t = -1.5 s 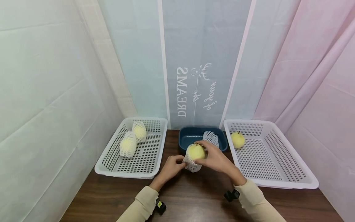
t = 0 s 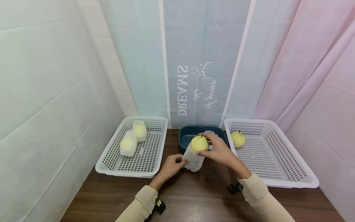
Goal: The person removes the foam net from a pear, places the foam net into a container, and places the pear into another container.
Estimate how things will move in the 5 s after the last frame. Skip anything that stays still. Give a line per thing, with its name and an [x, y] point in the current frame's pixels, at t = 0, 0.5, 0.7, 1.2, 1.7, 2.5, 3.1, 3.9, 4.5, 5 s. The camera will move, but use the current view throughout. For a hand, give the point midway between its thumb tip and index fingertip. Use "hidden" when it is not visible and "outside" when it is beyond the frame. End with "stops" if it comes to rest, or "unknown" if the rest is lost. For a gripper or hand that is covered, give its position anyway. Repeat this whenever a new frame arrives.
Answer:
yellow pear: [200, 145] [202, 142] [204, 140] [209, 136] [213, 133] [218, 131] [222, 128] [228, 126] [233, 125] [238, 124]
white foam net: [192, 159] [193, 157] [193, 155] [192, 152] [192, 149] [194, 144] [195, 139] [198, 136] [201, 133] [202, 132]
left hand: [191, 161] [191, 160] [190, 158] [189, 157] [189, 155] [193, 150] [194, 146] [197, 143] [199, 139] [200, 138]
right hand: [200, 145] [203, 141] [205, 139] [210, 135] [214, 132] [220, 129] [224, 126] [230, 123] [236, 122] [241, 121]

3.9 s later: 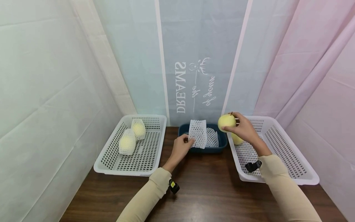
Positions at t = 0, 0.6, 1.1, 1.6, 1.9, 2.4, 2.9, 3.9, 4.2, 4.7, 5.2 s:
yellow pear: [227, 123] [233, 122] [237, 121] [243, 120] [246, 119] [250, 121] [253, 123] [252, 132] [252, 134] stops
white foam net: [197, 134] [200, 131] [202, 130] [201, 130] [201, 131] [200, 132] [200, 133] [205, 133] stops
left hand: [196, 141] [199, 137] [199, 135] [199, 135] [199, 134] [197, 134] [199, 134] [212, 143] [213, 144] stops
right hand: [229, 120] [236, 119] [241, 118] [246, 116] [250, 116] [256, 118] [259, 121] [257, 131] [257, 132] [257, 135] [257, 135]

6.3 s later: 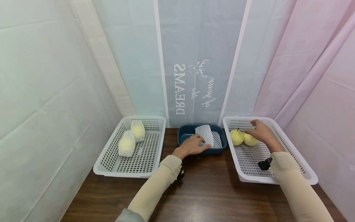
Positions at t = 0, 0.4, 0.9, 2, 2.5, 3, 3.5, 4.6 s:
left hand: [211, 145] [207, 143] [205, 140] [201, 135] [196, 133] [191, 131] [186, 130] [172, 125]
right hand: [253, 127] [252, 125] [246, 122] [227, 126] [219, 129] [211, 130] [201, 132] [181, 138]

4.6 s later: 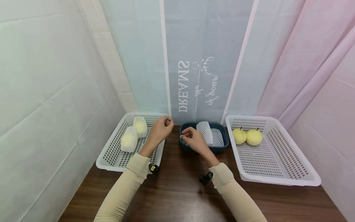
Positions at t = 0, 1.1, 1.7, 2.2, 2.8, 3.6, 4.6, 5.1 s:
left hand: [175, 122] [162, 119] [156, 118] [151, 119] [146, 119] [141, 123] [146, 126] [146, 127]
right hand: [184, 136] [175, 138] [172, 139] [168, 140] stops

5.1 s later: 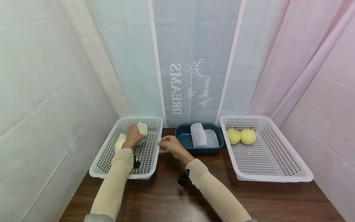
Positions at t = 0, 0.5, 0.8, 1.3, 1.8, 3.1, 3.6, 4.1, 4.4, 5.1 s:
pear wrapped in foam net: [141, 130] [142, 130] [142, 130] [144, 130] [147, 128] [152, 126] [153, 124] [155, 123] [157, 123] [162, 123]
left hand: [141, 131] [141, 131] [143, 131] [144, 130] [148, 129] [153, 127] [155, 125] [157, 125] [159, 124] [164, 124]
right hand: [160, 143] [160, 143] [160, 143] [161, 143] [161, 143] [160, 143] [161, 143] [164, 139] [168, 135] [174, 129]

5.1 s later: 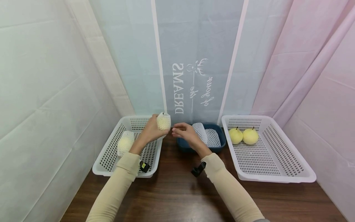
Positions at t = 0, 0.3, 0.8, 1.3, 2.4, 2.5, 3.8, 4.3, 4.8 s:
pear wrapped in foam net: [164, 122] [167, 123] [170, 123] [173, 123] [182, 129] [182, 130] [188, 142] [189, 147] [189, 152]
left hand: [166, 123] [171, 123] [173, 123] [177, 124] [184, 130] [185, 131] [191, 143] [193, 149] [193, 154]
right hand: [176, 128] [176, 127] [178, 128] [181, 127] [191, 131] [192, 132] [199, 144] [200, 150] [200, 154]

